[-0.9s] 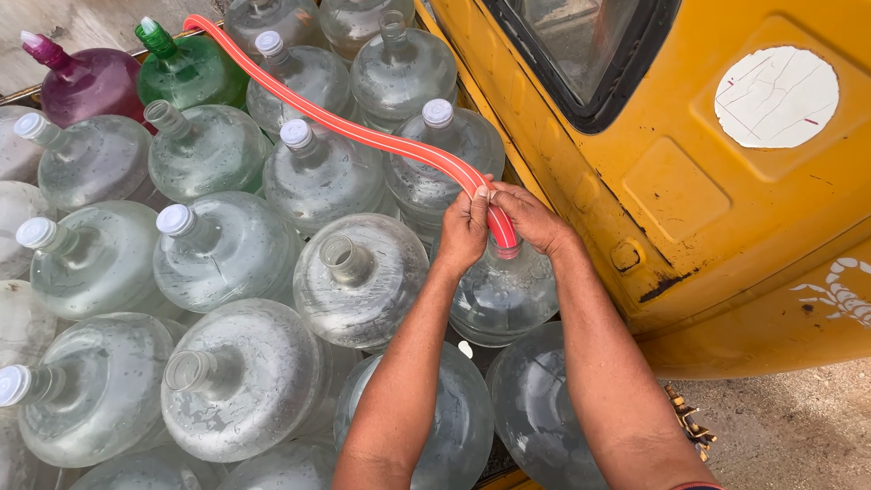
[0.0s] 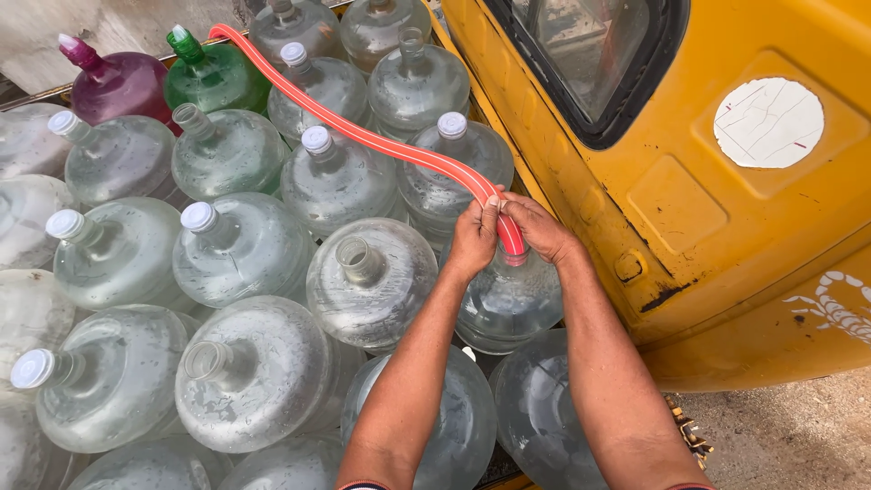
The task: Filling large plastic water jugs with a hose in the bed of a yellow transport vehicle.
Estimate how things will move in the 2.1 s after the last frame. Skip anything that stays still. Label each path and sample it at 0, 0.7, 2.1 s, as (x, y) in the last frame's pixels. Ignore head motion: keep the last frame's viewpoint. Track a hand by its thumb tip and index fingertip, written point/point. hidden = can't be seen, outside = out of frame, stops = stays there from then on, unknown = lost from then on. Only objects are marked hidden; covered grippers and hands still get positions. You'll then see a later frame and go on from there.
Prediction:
red hose with white stripes: (381, 143) (368, 142) (290, 162)
left hand: (494, 199)/(503, 189) (489, 190)/(500, 180) (355, 244)/(363, 234)
right hand: (503, 200)/(485, 198) (502, 193)/(485, 187) (366, 240)/(356, 237)

